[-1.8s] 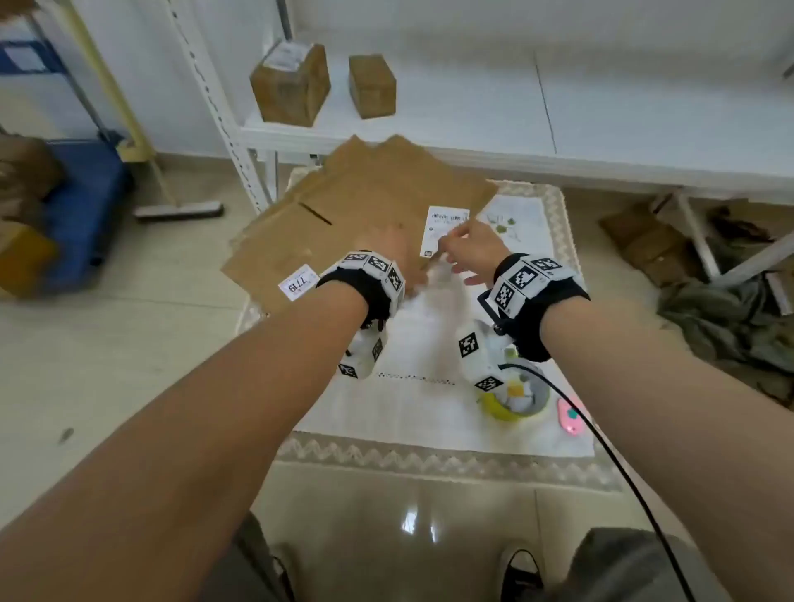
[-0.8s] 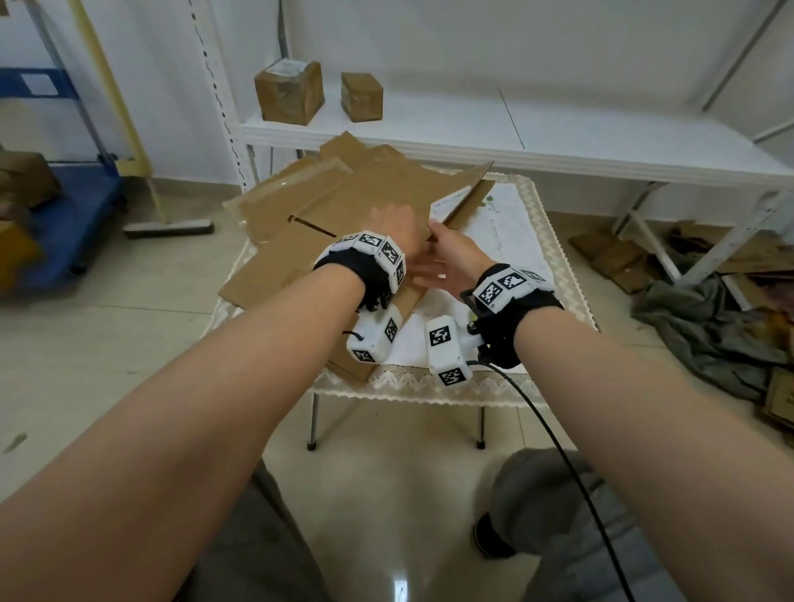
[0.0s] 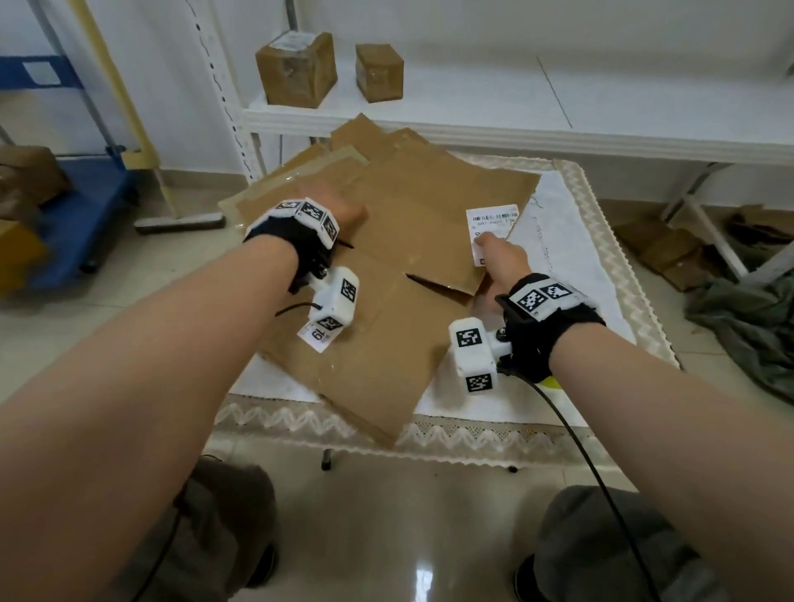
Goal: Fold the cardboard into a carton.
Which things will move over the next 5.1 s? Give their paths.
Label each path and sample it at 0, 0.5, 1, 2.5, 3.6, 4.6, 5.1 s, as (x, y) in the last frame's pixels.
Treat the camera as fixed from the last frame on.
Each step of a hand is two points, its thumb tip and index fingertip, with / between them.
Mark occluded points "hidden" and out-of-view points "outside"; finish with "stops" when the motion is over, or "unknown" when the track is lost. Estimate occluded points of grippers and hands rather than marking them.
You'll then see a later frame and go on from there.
brown cardboard carton labelled 7719: (397, 273) (382, 228) (420, 182) (468, 209) (426, 198) (443, 193) (431, 199)
left hand: (365, 203)/(333, 193) (332, 118)/(331, 123) outside outside/(395, 78) (383, 170)/(352, 56) (414, 190)/(402, 90) (451, 53)/outside
right hand: (475, 239)/(471, 245) (482, 213)/(472, 208) (493, 167)/(553, 137) (635, 130)/(624, 120) (566, 173)/(591, 74) (575, 159)/(609, 61) (468, 176)/(514, 113)

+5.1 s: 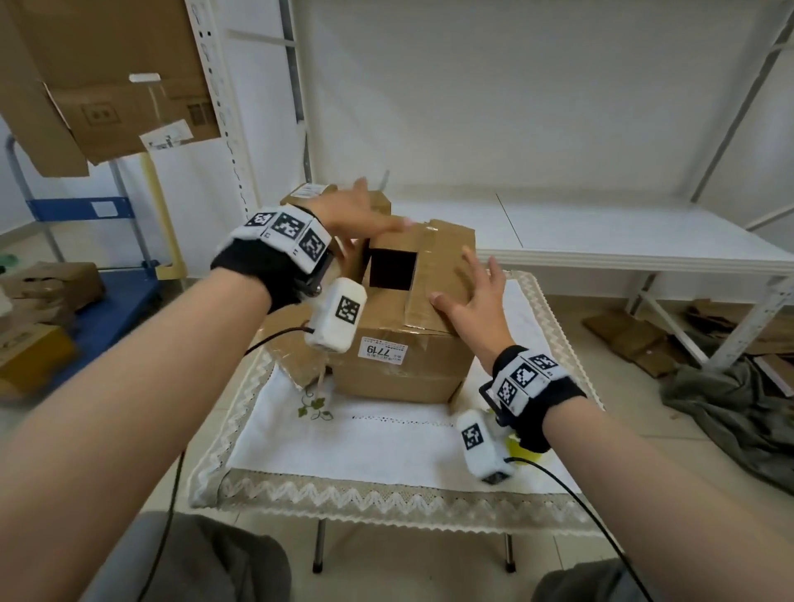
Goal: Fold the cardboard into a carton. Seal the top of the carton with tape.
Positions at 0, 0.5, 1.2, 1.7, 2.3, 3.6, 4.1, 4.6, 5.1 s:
brown cardboard carton labelled 7719: (404, 310) (391, 305) (384, 308) (377, 305) (378, 292) (390, 308) (429, 328) (426, 333) (432, 350)
yellow tape roll: (524, 451) (524, 451) (524, 451) (524, 451) (524, 451) (524, 451) (524, 451) (518, 436) (601, 313)
left hand: (410, 227)/(365, 188) (439, 327)/(399, 272) (440, 306)/(388, 257) (418, 277)/(380, 239) (408, 224)/(371, 202) (329, 323)/(350, 355) (330, 301)/(338, 349) (369, 260)/(378, 271) (476, 256)/(468, 223)
right hand: (429, 295)/(458, 254) (444, 313)/(434, 331) (429, 328)/(429, 347) (435, 307)/(424, 345) (438, 302)/(415, 323) (455, 321)/(450, 339) (520, 385)/(505, 380) (526, 398)/(527, 398) (588, 301)/(578, 250)

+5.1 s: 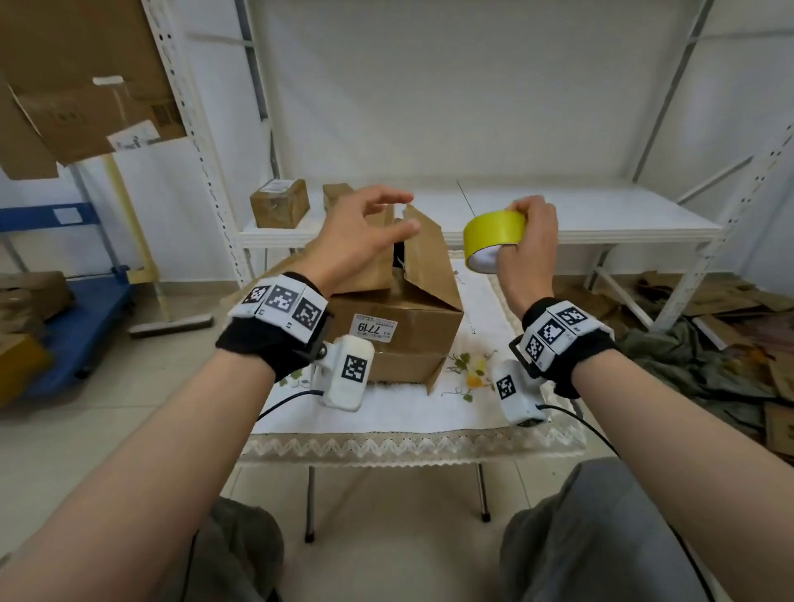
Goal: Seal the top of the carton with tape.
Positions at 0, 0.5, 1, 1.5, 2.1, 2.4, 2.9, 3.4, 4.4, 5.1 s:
yellow tape roll: (494, 241) (411, 211) (396, 217) (392, 219) (389, 219) (392, 218) (390, 219) (400, 234) (411, 242) (405, 247)
left hand: (419, 221)/(413, 195) (401, 237)/(394, 204) (405, 219)/(386, 192) (365, 206)/(372, 203) (381, 214)/(381, 196) (394, 216)/(378, 192) (385, 214)/(377, 201) (375, 201)/(386, 190) (415, 237)/(400, 202) (408, 235)/(389, 208)
right hand: (518, 256)/(508, 215) (429, 228)/(433, 191) (391, 239)/(412, 204) (404, 235)/(411, 194) (392, 243)/(408, 205) (382, 240)/(396, 201) (385, 240)/(391, 192) (404, 209)/(394, 209) (412, 219)/(402, 218) (405, 224)/(395, 226)

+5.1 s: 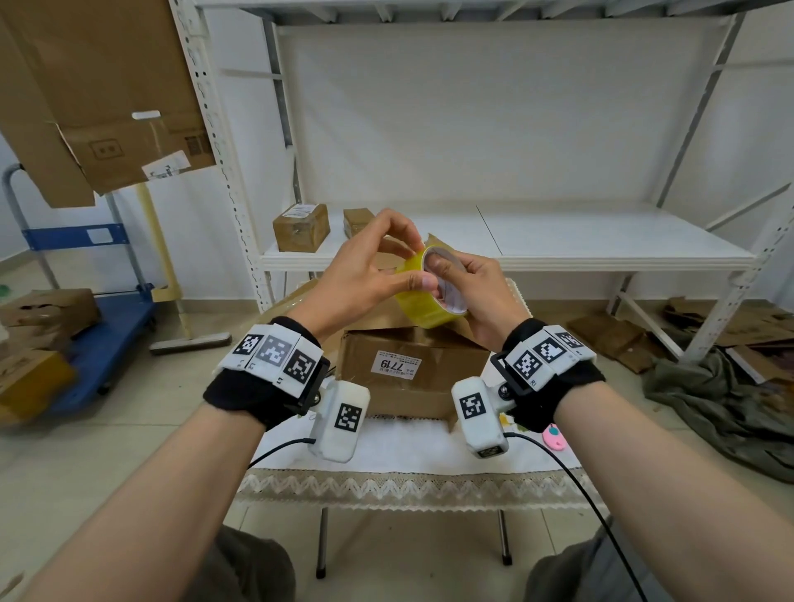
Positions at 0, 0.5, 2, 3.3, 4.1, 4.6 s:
yellow tape roll: (432, 287) (431, 293) (427, 311) stops
left hand: (436, 276)/(417, 248) (436, 282)/(420, 254) (431, 291)/(406, 292) (429, 281)/(420, 271) (408, 278)/(409, 270) (407, 277)/(408, 278)
right hand: (430, 261)/(420, 263) (429, 262)/(419, 266) (418, 284)/(407, 288) (416, 287)/(409, 291) (414, 288)/(403, 296) (416, 291)/(405, 299)

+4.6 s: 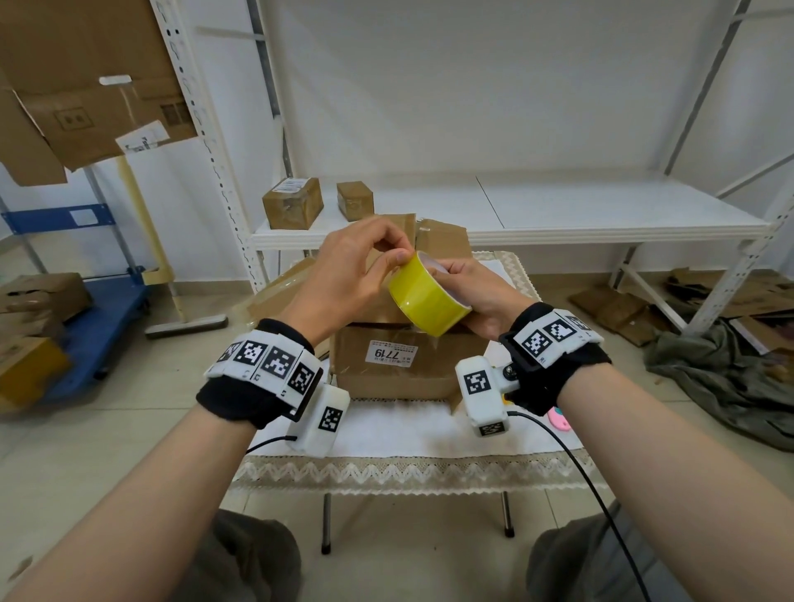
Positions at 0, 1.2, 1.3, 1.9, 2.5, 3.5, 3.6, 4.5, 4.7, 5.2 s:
yellow tape roll: (428, 294) (432, 289) (432, 289) (436, 290) stops
left hand: (405, 252)/(406, 253) (405, 257)/(405, 233) (404, 250)/(413, 241) (406, 276)/(407, 235) (419, 290)/(408, 260) (433, 297)/(412, 263) (433, 296)/(419, 246) (430, 293)/(420, 230) (430, 295)/(413, 224) (427, 295)/(419, 229)
right hand: (415, 268)/(403, 276) (416, 264)/(404, 277) (415, 269)/(403, 278) (422, 258)/(408, 273) (425, 260)/(412, 271) (433, 255)/(418, 265) stops

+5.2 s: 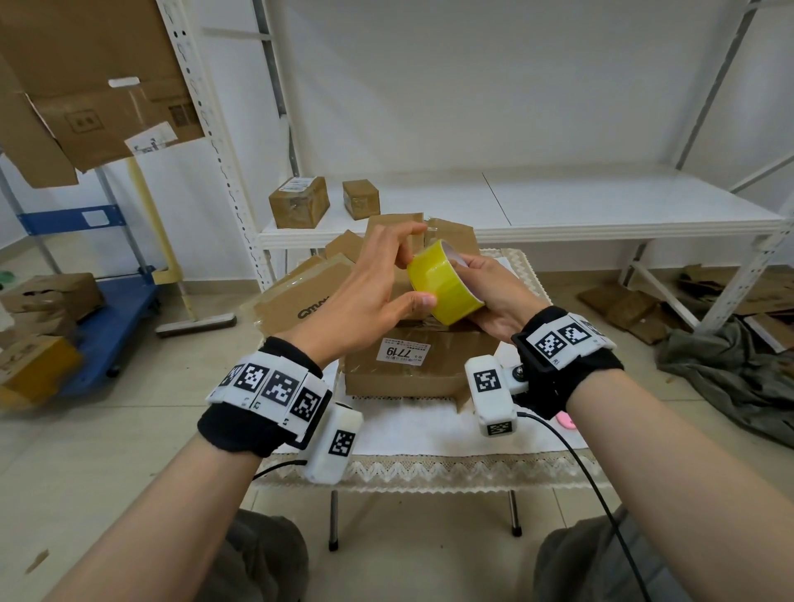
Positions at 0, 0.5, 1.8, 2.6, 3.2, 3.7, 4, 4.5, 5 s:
left hand: (432, 292)/(423, 226) (435, 293)/(425, 224) (439, 293)/(418, 262) (435, 291)/(416, 255) (440, 289)/(423, 259) (419, 262)/(423, 246) (413, 260)/(412, 251) (412, 262)/(407, 265) (406, 254)/(404, 255)

